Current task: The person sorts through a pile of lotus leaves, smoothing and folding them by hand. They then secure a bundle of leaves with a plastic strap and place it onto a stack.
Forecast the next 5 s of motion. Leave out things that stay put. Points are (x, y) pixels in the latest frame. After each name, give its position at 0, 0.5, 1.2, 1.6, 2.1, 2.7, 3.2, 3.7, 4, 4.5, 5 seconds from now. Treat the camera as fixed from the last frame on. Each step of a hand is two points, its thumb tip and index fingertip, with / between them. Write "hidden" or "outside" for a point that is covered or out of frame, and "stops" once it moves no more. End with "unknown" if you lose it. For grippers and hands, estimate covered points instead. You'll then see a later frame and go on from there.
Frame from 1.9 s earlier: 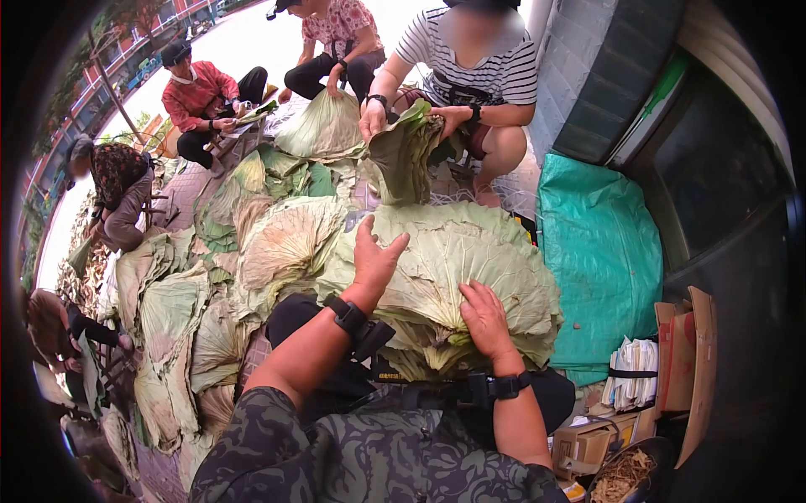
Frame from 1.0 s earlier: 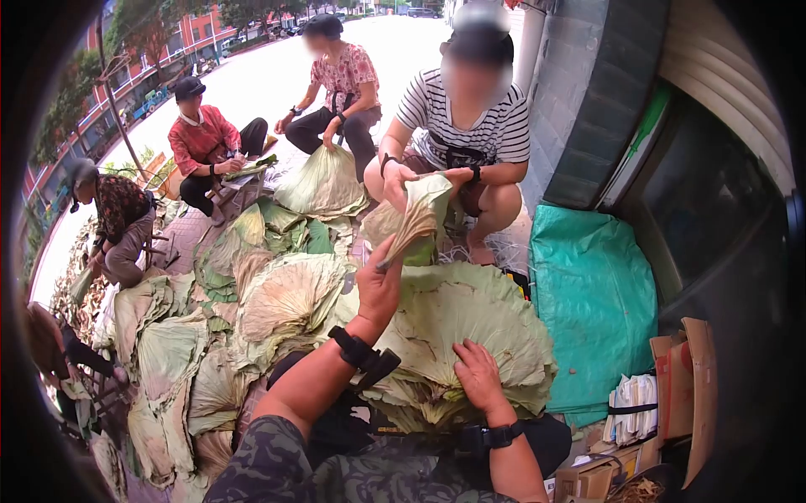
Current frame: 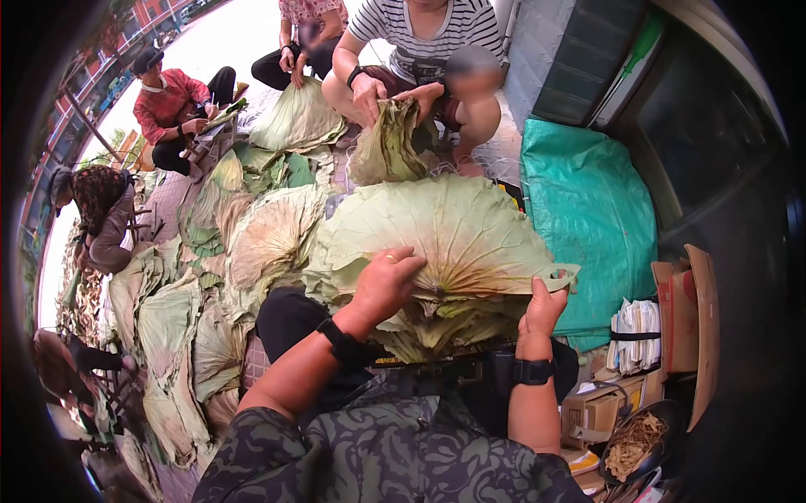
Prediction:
large pale green lotus leaf: (441, 239) (416, 235) (443, 188) stops
small tan lotus leaf: hidden hidden (352, 137) (360, 143) (401, 144) (424, 233) (442, 235) stops
small brown lotus leaf: hidden hidden hidden hidden hidden hidden hidden hidden hidden (367, 152) (381, 143)
left hand: (411, 276)/(421, 260) (393, 272)/(403, 255) (339, 250)/(326, 237) (356, 163)/(342, 167) (361, 175)/(363, 171) (414, 276)/(418, 262) (420, 270)/(428, 261) (408, 273)/(409, 254) (399, 272)/(397, 251) (376, 208)/(350, 197) (352, 152)/(357, 157)
right hand: (533, 274)/(553, 261) (438, 283)/(436, 265) (446, 284)/(440, 267) unknown

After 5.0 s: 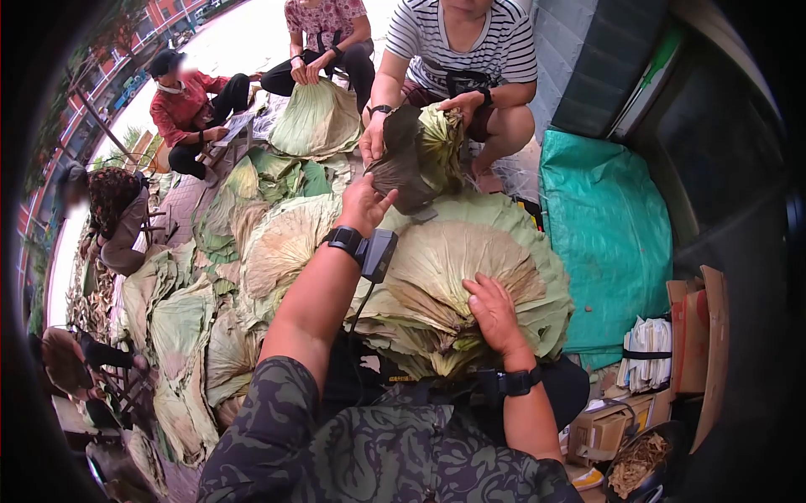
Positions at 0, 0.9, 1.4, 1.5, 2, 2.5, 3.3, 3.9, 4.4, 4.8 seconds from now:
small brown lotus leaf: (401, 161) (469, 257) (463, 266) (461, 264) (457, 262) (462, 263) (462, 263) hidden hidden hidden
green lotus leaf with brown patch: hidden hidden hidden hidden hidden (395, 146) (403, 145) (441, 212) (466, 260) (460, 263)
left hand: (370, 170)/(376, 174) (467, 297)/(466, 286) (467, 307)/(465, 288) (465, 307)/(464, 289) (435, 305)/(432, 276) (397, 245)/(376, 229) (373, 168)/(370, 168) (448, 289)/(455, 264) (449, 320)/(461, 291) (450, 320)/(460, 288)
right hand: (470, 301)/(466, 283) (502, 293)/(511, 267) (533, 288)/(556, 267) (498, 290)/(513, 265) (465, 305)/(465, 285) unknown

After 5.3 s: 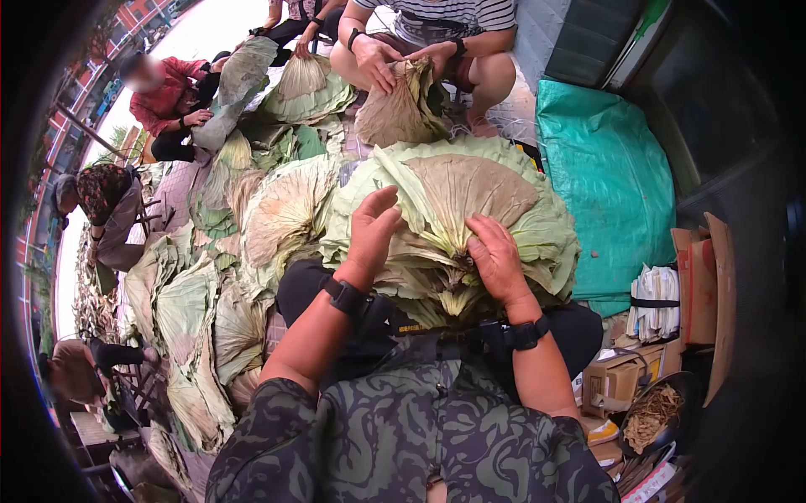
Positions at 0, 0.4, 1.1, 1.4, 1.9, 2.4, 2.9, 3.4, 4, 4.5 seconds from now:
large dried brown lotus leaf: hidden hidden hidden (418, 97) (418, 97) (397, 87) (405, 88) (450, 76) (478, 161) (474, 135)
left hand: (399, 212)/(398, 188) (384, 191)/(367, 177) (458, 249)/(459, 221) (455, 254)/(457, 225) (405, 186)/(386, 174) (403, 130)/(369, 129) (388, 119)/(390, 119) (420, 117)/(419, 115) (464, 152)/(467, 146) (441, 104)/(453, 86)
right hand: (469, 241)/(470, 219) (470, 242)/(470, 220) (478, 241)/(477, 220) (490, 229)/(491, 209) (489, 236)/(488, 220) unknown

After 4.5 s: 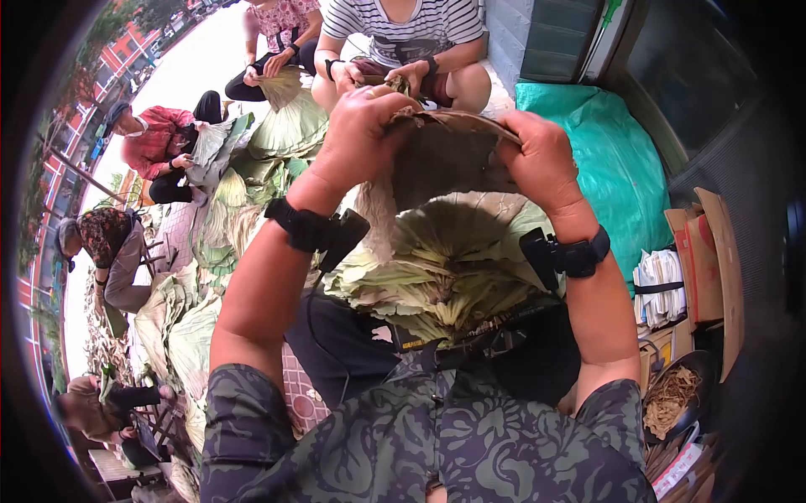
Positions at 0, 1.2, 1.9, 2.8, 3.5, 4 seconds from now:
large dried brown lotus leaf: (441, 153) (437, 189) (429, 213) (372, 251) stops
olive tan lotus leaf: hidden (364, 131) (364, 131) (372, 129) (443, 199) (453, 203)
left hand: (405, 129)/(413, 111) (374, 213)/(380, 204) (358, 262)/(363, 240) (339, 128)/(339, 127) (439, 241)/(444, 227) (457, 248)/(460, 230)
right hand: (503, 145)/(500, 135) (470, 210)/(472, 207) (462, 225)/(463, 211) (465, 241)/(461, 225) (465, 238)/(466, 228) (497, 229)/(510, 219)

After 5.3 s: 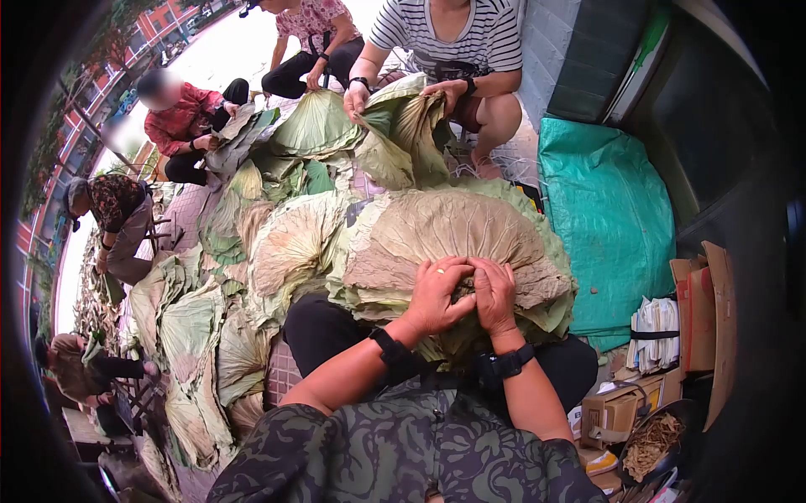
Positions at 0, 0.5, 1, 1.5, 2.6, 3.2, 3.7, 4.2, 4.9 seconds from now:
pale green lotus leaf with holes: hidden hidden (381, 153) (406, 139) (465, 243) (471, 234) (437, 230) (408, 241) (418, 243)
left hand: (473, 298)/(470, 268) (413, 242)/(404, 234) (396, 226)/(378, 217) (402, 162)/(379, 164) (425, 284)/(433, 273) (455, 277)/(464, 265) (461, 292)/(463, 268) (446, 299)/(431, 264) (399, 343)/(390, 320)
right hand: (478, 270)/(471, 262) (478, 274)/(473, 263) (478, 275)/(473, 263) (478, 277)/(474, 264) (501, 266)/(516, 248) (546, 258)/(557, 243) (473, 265)/(471, 252) (468, 279)/(464, 256) (464, 275)/(462, 259)

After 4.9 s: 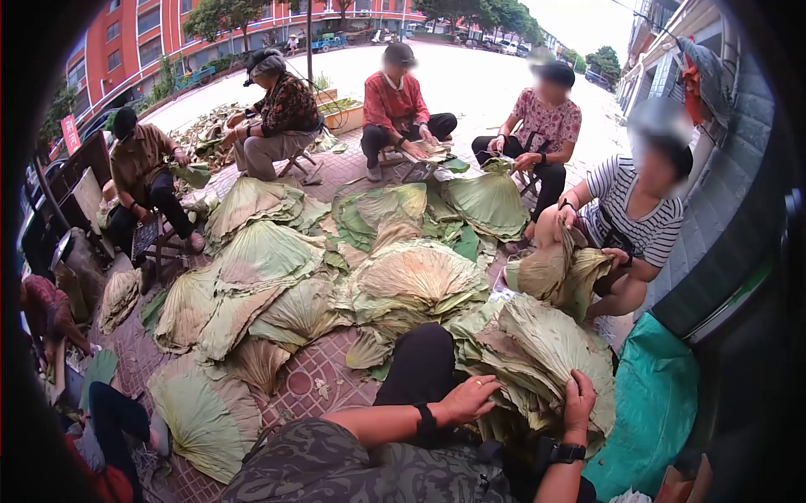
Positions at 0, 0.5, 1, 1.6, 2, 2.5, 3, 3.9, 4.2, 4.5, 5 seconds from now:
pale green lotus leaf with holes: (544, 346) (561, 351) (574, 359) (574, 359) (574, 359) (574, 359) hidden hidden hidden hidden hidden
wrinkled beige lotus leaf: hidden hidden (565, 269) (565, 273) (585, 272) (607, 316) (589, 330) (579, 358) (574, 352) stops
left hand: (492, 404)/(500, 384) (506, 372)/(506, 352) (567, 282)/(542, 270) (564, 269)/(563, 269) (594, 267)/(593, 263) (611, 284)/(607, 284) (606, 340)/(609, 335) (573, 387)/(584, 381) (567, 380)/(575, 371) (563, 314)/(552, 298) (578, 275)/(563, 275)
right hand: (572, 383)/(574, 373) (569, 385)/(574, 375) (567, 388)/(573, 376) (567, 388)/(574, 376) (568, 386)/(575, 375) (581, 380)/(585, 372) (614, 363)/(621, 349) (616, 387)/(621, 377) (575, 375)/(572, 367) (574, 379)/(574, 368) unknown

